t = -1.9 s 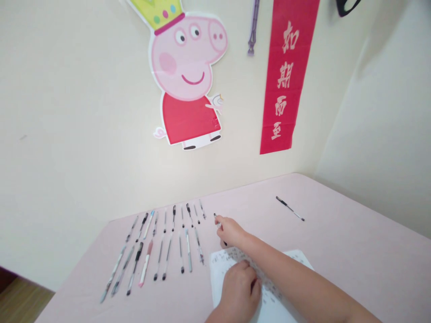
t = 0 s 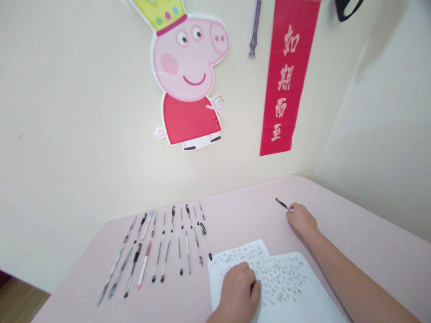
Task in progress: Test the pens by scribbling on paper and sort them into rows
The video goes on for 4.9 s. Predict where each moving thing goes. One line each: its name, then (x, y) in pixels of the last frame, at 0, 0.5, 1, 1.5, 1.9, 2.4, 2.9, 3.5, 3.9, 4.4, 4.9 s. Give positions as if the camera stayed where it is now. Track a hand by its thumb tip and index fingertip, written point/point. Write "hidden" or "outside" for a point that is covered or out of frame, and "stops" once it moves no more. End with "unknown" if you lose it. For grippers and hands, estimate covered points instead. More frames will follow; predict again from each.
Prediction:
clear gel pen with black grip: (287, 207) (284, 211) (229, 224) (211, 232) (212, 234) (212, 234) (212, 234) (212, 234) (212, 234) (209, 227) (208, 225)
left hand: (256, 283)/(255, 291) (255, 282)/(254, 290) (256, 284)/(256, 290) (253, 286)/(262, 284) (254, 285)/(260, 286) (253, 284)/(258, 290) (257, 283)/(258, 288) (250, 276)/(248, 287) (227, 246)/(229, 250) (216, 236)/(214, 232) (212, 233)/(213, 228)
right hand: (289, 211)/(290, 208) (287, 215)/(285, 213) (233, 231)/(227, 217) (216, 243)/(209, 231) (219, 238)/(213, 230) (233, 251)/(227, 253) (233, 251)/(229, 253) stops

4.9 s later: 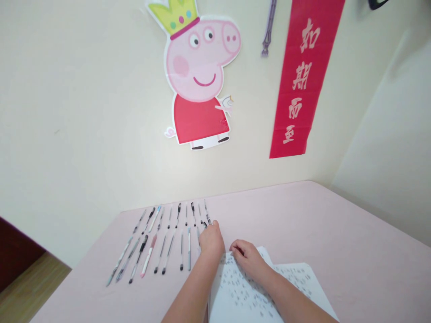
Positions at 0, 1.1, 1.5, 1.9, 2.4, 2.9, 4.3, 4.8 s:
clear gel pen with black grip: (211, 225) (230, 236) (229, 238) (230, 239) (230, 240) (230, 240) (230, 243) (232, 244)
left hand: (214, 233)/(216, 228) (229, 243)/(232, 236) (230, 242)/(232, 242) (231, 243)/(232, 245) (233, 243)/(233, 247) (233, 243)/(234, 245) (230, 242)/(233, 244) (234, 246)/(236, 250)
right hand: (235, 250)/(231, 256) (242, 231)/(240, 239) (239, 234)/(237, 240) (238, 236)/(236, 237) (237, 236)/(236, 239) (237, 236)/(237, 239) (242, 234)/(241, 236) (239, 237)/(244, 249)

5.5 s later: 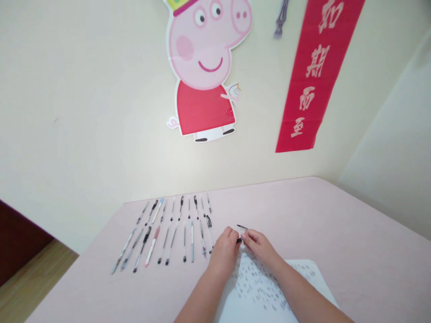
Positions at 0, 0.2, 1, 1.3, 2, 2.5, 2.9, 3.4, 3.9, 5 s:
clear gel pen with black grip: (237, 240) (236, 241) (234, 238) (234, 238) (234, 239) (234, 239) (232, 238) (230, 235) (231, 234) (227, 231)
left hand: (237, 241)/(240, 243) (236, 242)/(238, 246) (235, 240)/(236, 242) (235, 241)/(235, 243) (235, 242)/(236, 243) (235, 242)/(235, 244) (232, 240)/(234, 241) (229, 238)/(233, 236) (228, 238)/(234, 233) (224, 235)/(231, 228)
right hand: (240, 234)/(246, 245) (240, 236)/(245, 245) (240, 237)/(241, 239) (241, 232)/(244, 244) (239, 237)/(240, 237) (240, 238)/(242, 241) (242, 235)/(243, 234) (246, 236)/(243, 235) (247, 233)/(243, 227) (260, 216)/(258, 220)

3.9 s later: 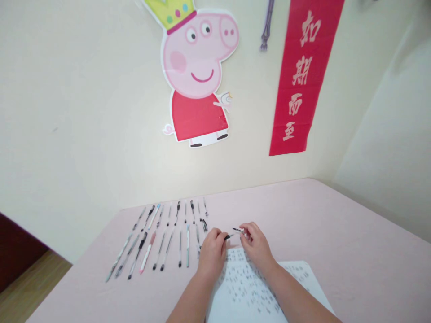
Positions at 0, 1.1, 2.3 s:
clear gel pen with black grip: (226, 237) (222, 235) (234, 248)
thin pen refill: hidden (243, 226) (235, 223)
left hand: (223, 241)/(229, 236) (219, 238)/(226, 232) (230, 248)/(237, 251)
right hand: (242, 236)/(237, 230) (254, 219)/(252, 223) (236, 224)/(232, 223)

